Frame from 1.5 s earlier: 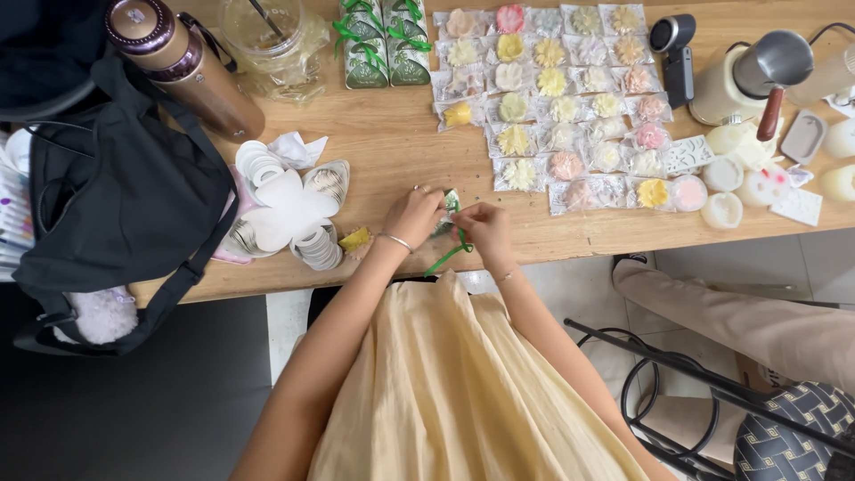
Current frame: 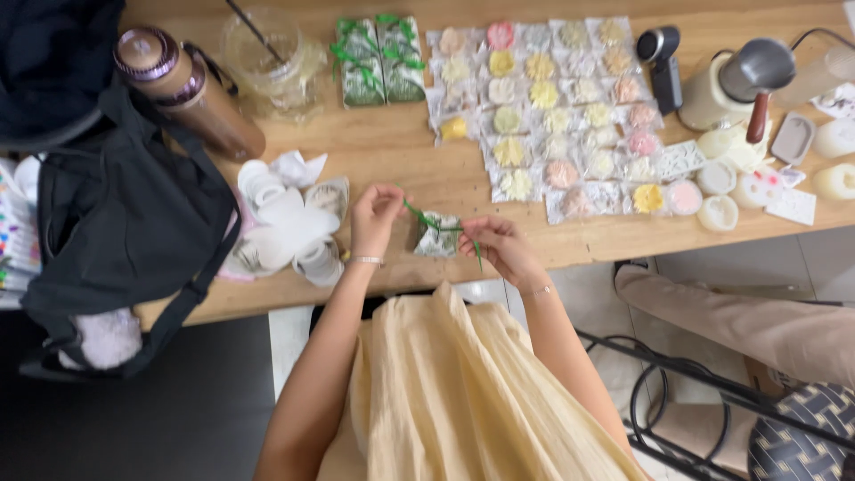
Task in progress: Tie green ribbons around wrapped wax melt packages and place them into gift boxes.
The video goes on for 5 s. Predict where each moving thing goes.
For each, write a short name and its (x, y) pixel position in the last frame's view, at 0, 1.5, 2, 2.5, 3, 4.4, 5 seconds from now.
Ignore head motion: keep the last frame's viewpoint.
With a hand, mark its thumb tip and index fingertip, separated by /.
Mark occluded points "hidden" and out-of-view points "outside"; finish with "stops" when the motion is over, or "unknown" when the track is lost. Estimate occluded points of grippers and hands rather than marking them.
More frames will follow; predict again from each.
left hand: (400, 198)/(398, 195) (441, 218)/(431, 208) (443, 219)/(438, 207) (435, 212)/(428, 203) (382, 203)/(371, 191) (421, 224)/(430, 222) (419, 227)/(412, 235)
right hand: (472, 231)/(463, 224) (448, 233)/(447, 211) (451, 226)/(450, 220) (443, 222)/(444, 222) (497, 230)/(499, 234) (452, 228)/(453, 229) (456, 220)/(459, 232)

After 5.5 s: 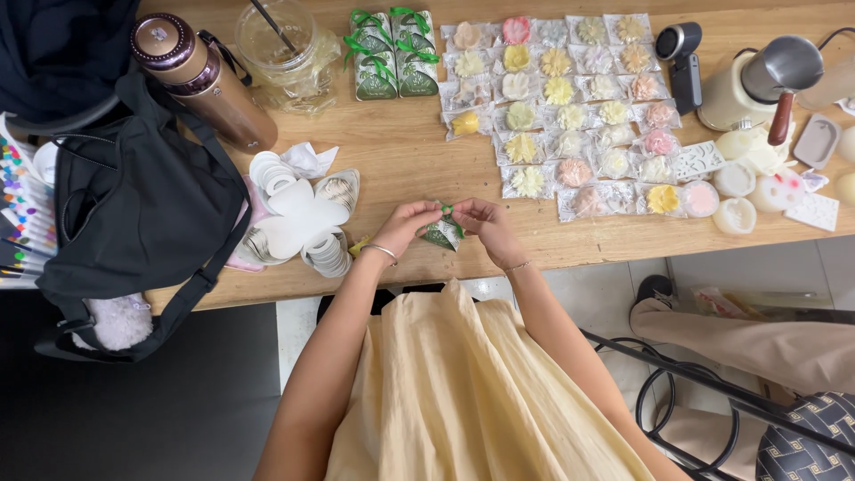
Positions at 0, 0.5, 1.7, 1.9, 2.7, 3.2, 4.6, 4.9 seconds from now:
green and white patterned gift box: (444, 231) (442, 224) (436, 216) (436, 215) (437, 217) (439, 221) stops
left hand: (438, 216)/(444, 215) (433, 208)/(439, 203) (424, 215)/(430, 214) (424, 217)/(427, 220) (434, 220)/(435, 218) (437, 212)/(430, 210) (435, 208)/(423, 200) (436, 212)/(421, 205)
right hand: (457, 215)/(452, 212) (453, 207)/(449, 202) (448, 202)/(445, 199) (454, 199)/(450, 196) (450, 204)/(445, 200) (449, 206)/(449, 199) (444, 211)/(449, 204) (449, 217)/(435, 202)

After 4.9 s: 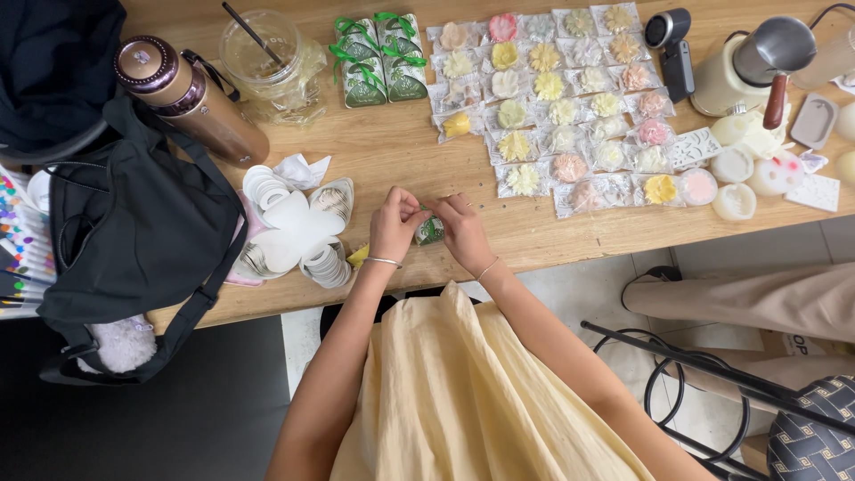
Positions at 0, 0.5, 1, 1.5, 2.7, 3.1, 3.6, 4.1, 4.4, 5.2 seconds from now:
green and white patterned gift box: (429, 228) (432, 225) (442, 221) (438, 222) (440, 219) (441, 219) (450, 216) (412, 157) (385, 108) (372, 114)
green satin ribbon: (427, 218) (435, 209) (442, 216) (438, 218) (443, 213) (441, 212) (448, 209) (407, 147) (384, 101) (369, 98)
left hand: (429, 211)/(414, 205) (431, 208)/(429, 206) (434, 212)/(433, 210) (434, 214)/(437, 214) (428, 216)/(426, 209) (429, 218)/(424, 210) (452, 224)/(439, 203) (408, 150)/(401, 144) (381, 102)/(378, 93) (341, 181)/(321, 154)
right hand: (442, 216)/(427, 201) (443, 208)/(441, 203) (457, 203)/(462, 198) (447, 219)/(449, 219) (456, 215)/(464, 213) (458, 209)/(467, 208) (477, 229)/(482, 229) (472, 235)/(479, 232) (471, 233)/(477, 232) (463, 221)/(469, 219)

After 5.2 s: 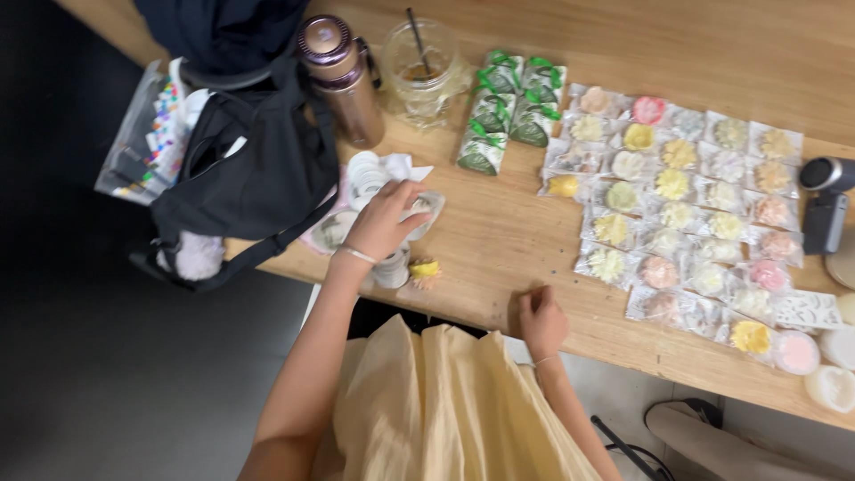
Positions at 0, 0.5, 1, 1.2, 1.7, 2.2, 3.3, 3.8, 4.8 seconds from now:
green and white patterned gift box: (374, 220) (366, 224) (369, 229) (379, 245) (487, 254) (544, 296) (548, 300) (548, 300) (540, 292)
wrapped cream flower wax melt: (607, 263) (607, 263) (607, 263) (607, 263) (607, 263) (607, 263) (605, 277) (607, 281) (538, 286)
left hand: (429, 219)/(422, 187) (382, 274)/(368, 240) (374, 290)/(356, 242) (375, 277)/(347, 231) (467, 282)/(446, 199) (488, 323)/(490, 272) (499, 333)/(497, 297) (504, 326)/(499, 298) (508, 339)/(535, 310)
right hand: (524, 295)/(531, 295) (383, 272)/(375, 247) (382, 268)/(383, 265) (387, 243)/(391, 246) (525, 252)/(533, 241) (533, 342)/(530, 334) (603, 299)/(610, 260) (599, 299)/(621, 278) (536, 295)/(554, 294)

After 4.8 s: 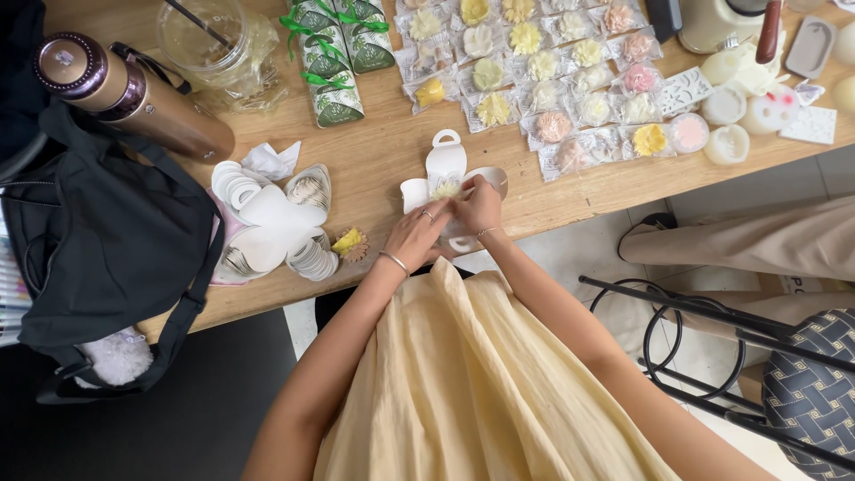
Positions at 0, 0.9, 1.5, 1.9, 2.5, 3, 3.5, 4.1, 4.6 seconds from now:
green and white patterned gift box: (450, 194) (448, 196) (449, 200) (441, 202) (430, 208) (433, 208) (439, 207) (437, 207) (427, 207)
left hand: (441, 251)/(450, 212) (451, 211)/(444, 201) (446, 204)/(433, 205) (416, 201)/(405, 174) (428, 208)/(415, 192) (425, 205)/(423, 197) (427, 202)/(421, 195) (429, 202)/(422, 194) (421, 206)/(413, 189)
right hand: (451, 198)/(466, 188) (454, 167)/(456, 167) (456, 201)/(452, 187) (453, 187)/(448, 178) (433, 201)/(431, 194) (443, 205)/(436, 187) (455, 203)/(457, 186) (447, 209)/(453, 189) (429, 207)/(428, 197)

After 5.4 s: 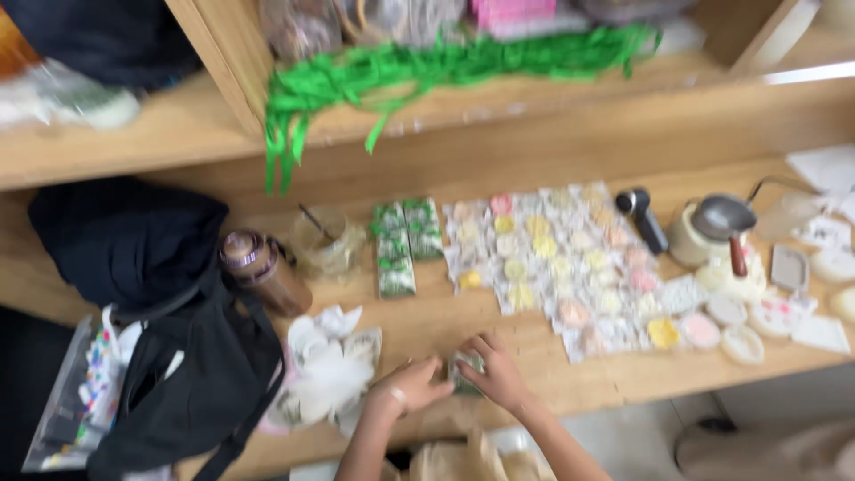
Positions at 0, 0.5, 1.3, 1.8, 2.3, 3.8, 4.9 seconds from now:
green satin ribbon: hidden hidden (552, 10) (619, 257) (520, 352) (468, 380) (463, 361)
left hand: (451, 377)/(438, 362) (496, 100)/(485, 72) (497, 78)/(489, 78) (512, 82)/(536, 59) (505, 362)/(513, 369) (462, 376)/(462, 378) (452, 348)/(444, 329)
right hand: (463, 361)/(465, 345) (543, 79)/(548, 57) (608, 1)/outside (631, 253)/(639, 233) (540, 350)/(529, 342) (470, 389)/(471, 377) (487, 356)/(478, 349)

